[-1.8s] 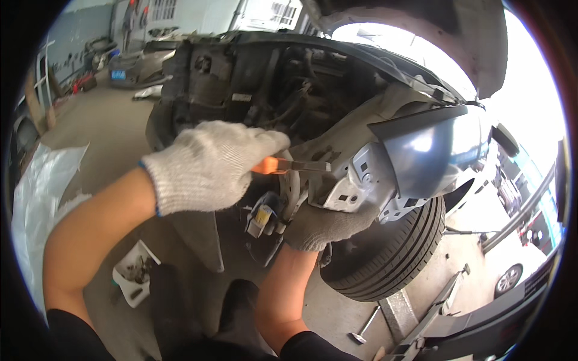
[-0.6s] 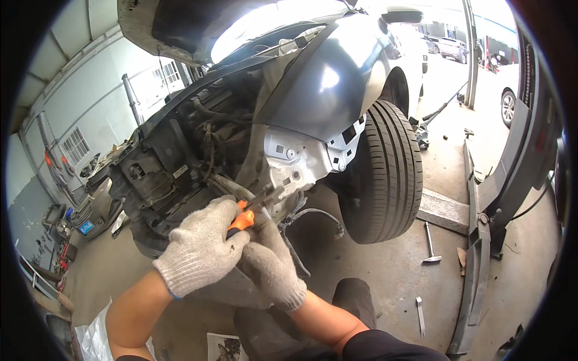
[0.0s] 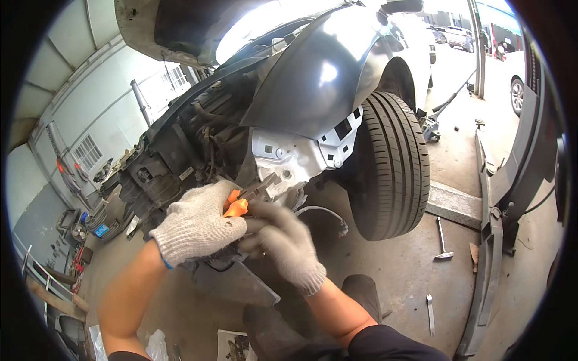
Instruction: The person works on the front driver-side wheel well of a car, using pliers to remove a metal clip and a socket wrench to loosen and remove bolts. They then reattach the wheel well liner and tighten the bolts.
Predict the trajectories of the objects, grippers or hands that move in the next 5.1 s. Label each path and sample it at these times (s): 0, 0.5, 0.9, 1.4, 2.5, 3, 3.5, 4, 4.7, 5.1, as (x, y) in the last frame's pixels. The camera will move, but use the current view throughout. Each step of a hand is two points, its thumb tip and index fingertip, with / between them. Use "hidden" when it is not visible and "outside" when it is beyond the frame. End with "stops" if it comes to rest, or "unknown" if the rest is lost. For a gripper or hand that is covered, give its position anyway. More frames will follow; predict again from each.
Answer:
orange-handled pliers: (244, 199) (238, 200) (238, 203) (231, 197) (240, 198) (248, 205) (239, 199) (242, 204) stops
left hand: (237, 222)/(227, 193) (232, 216)/(220, 201) (233, 215)/(220, 198) (223, 209)/(212, 195) (234, 222)/(228, 191) (246, 231)/(235, 208) (235, 219)/(220, 198) (244, 233)/(237, 219) (247, 237)/(241, 227) (247, 237)/(235, 216)
right hand: (260, 233)/(253, 207) (298, 155)/(290, 146) (301, 152)/(292, 146) (292, 146)/(278, 144) (298, 152)/(287, 142) stops

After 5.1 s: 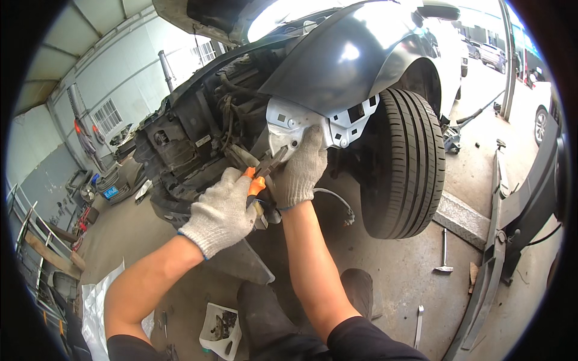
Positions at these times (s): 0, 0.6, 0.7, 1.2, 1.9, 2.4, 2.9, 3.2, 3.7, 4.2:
left hand: (254, 207)/(245, 185) (242, 204)/(243, 187) (237, 205)/(246, 188) (233, 205)/(244, 180) (238, 204)/(239, 182) (236, 202)/(245, 177) (239, 199)/(248, 176) (243, 199)/(246, 171) (248, 198)/(249, 176) (239, 204)/(238, 192)
right hand: (314, 129)/(307, 121) (316, 128)/(305, 122) (318, 128)/(309, 121) (320, 126)/(307, 118) (323, 124)/(309, 120) (320, 127)/(307, 120) (320, 127)/(308, 120) (321, 125)/(308, 119) (324, 124)/(310, 117) (340, 124)/(319, 122)

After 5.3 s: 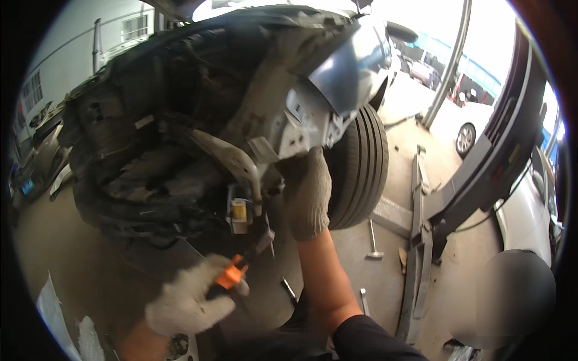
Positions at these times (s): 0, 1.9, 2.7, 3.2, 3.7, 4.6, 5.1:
orange-handled pliers: (237, 269) (273, 308) stops
metal body hammer: (373, 241) (356, 261) (362, 266) (357, 300) outside outside outside
left hand: (232, 299)/(242, 285) (254, 312)/(253, 310) outside (215, 288)/(222, 279) (231, 273)/(222, 267) (238, 275)/(227, 269) (232, 272)/(219, 268)
right hand: (312, 151)/(301, 142) (355, 267)/(354, 266) (353, 269)/(352, 268) (354, 299)/(360, 289) outside outside outside

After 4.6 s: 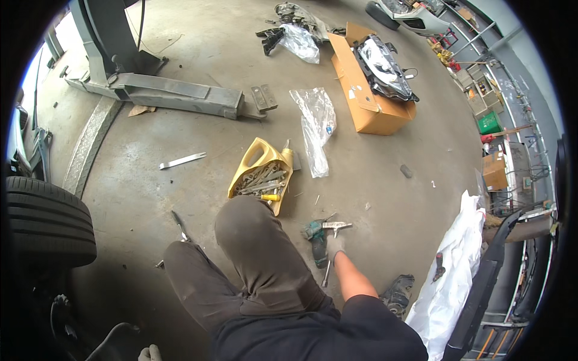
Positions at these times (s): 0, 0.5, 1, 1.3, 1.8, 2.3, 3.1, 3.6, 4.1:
metal body hammer: (332, 248) (317, 193) (309, 175) (316, 171) (238, 143) hidden hidden hidden hidden
small steel dolly block: (296, 161) (296, 161) (296, 159) (276, 159) (149, 167) hidden hidden hidden hidden
left hand: (155, 346)/(158, 351) (156, 351)/(161, 359) (155, 352)/(162, 360) (165, 357)/outside (150, 322)/(154, 325) unknown
right hand: (329, 236)/(328, 239) (311, 177)/(315, 178) (298, 172)/(313, 165) (299, 164)/(313, 156) (215, 175)/(217, 158) unknown

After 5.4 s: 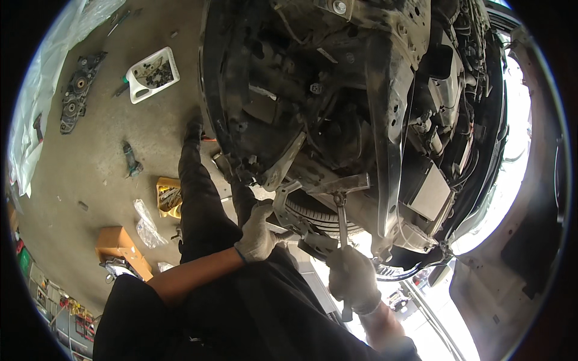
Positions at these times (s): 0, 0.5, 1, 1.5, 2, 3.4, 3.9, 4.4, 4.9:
metal body hammer: (343, 235) (343, 233) (346, 229) (336, 236) (337, 234) (331, 236) (327, 237) (278, 249) (234, 246)
small steel dolly block: (275, 228) (274, 228) (276, 232) (278, 234) (277, 231) (276, 230) (265, 222) (225, 197) (190, 194)
left hand: (267, 204)/(281, 203) (267, 202)/(280, 202) (273, 208)/(278, 207) (273, 210)/(282, 210) (271, 207)/(279, 206) (273, 211)/(277, 206) (264, 197)/(269, 197) (234, 177)/(237, 178) (210, 178)/(212, 172)
right hand: (337, 258)/(330, 267) (347, 245)/(319, 242) (347, 244)/(323, 242) (341, 250)/(328, 264) (342, 250)/(328, 265) (336, 244)/(323, 259) (332, 248)/(324, 263) (278, 279)/(285, 284) (224, 274)/(229, 269)

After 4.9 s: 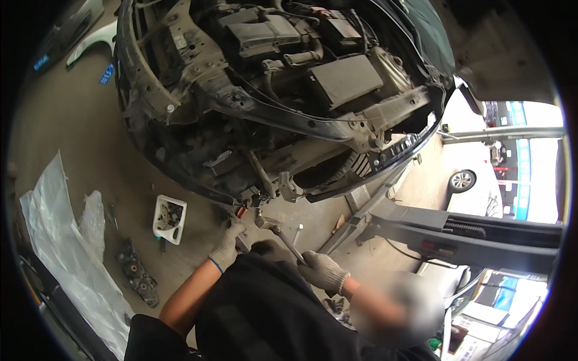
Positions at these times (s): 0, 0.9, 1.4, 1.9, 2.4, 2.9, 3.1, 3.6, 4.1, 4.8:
metal body hammer: (289, 245) (272, 300) (241, 324) (226, 317) (216, 328) (235, 341) (226, 329) (242, 313) (259, 320) (291, 286)
small steel dolly block: (242, 245) (205, 274) hidden hidden hidden hidden hidden hidden hidden hidden
left hand: (242, 225)/(241, 222) (220, 270)/(211, 261) (188, 240)/(185, 230) (220, 228)/(219, 213) (189, 220)/(188, 210) (205, 235)/(205, 225) (191, 227)/(190, 220) (183, 230)/(182, 225) (160, 235)/(153, 234) (192, 234)/(190, 229)
right hand: (298, 266)/(304, 262) (266, 301)/(274, 291) (234, 320)/(233, 323) (220, 315)/(219, 317) (211, 324)/(225, 320) (233, 337)/(234, 333) (216, 325)/(216, 325) (238, 314)/(236, 314) (256, 320)/(256, 321) (283, 300)/(283, 299)

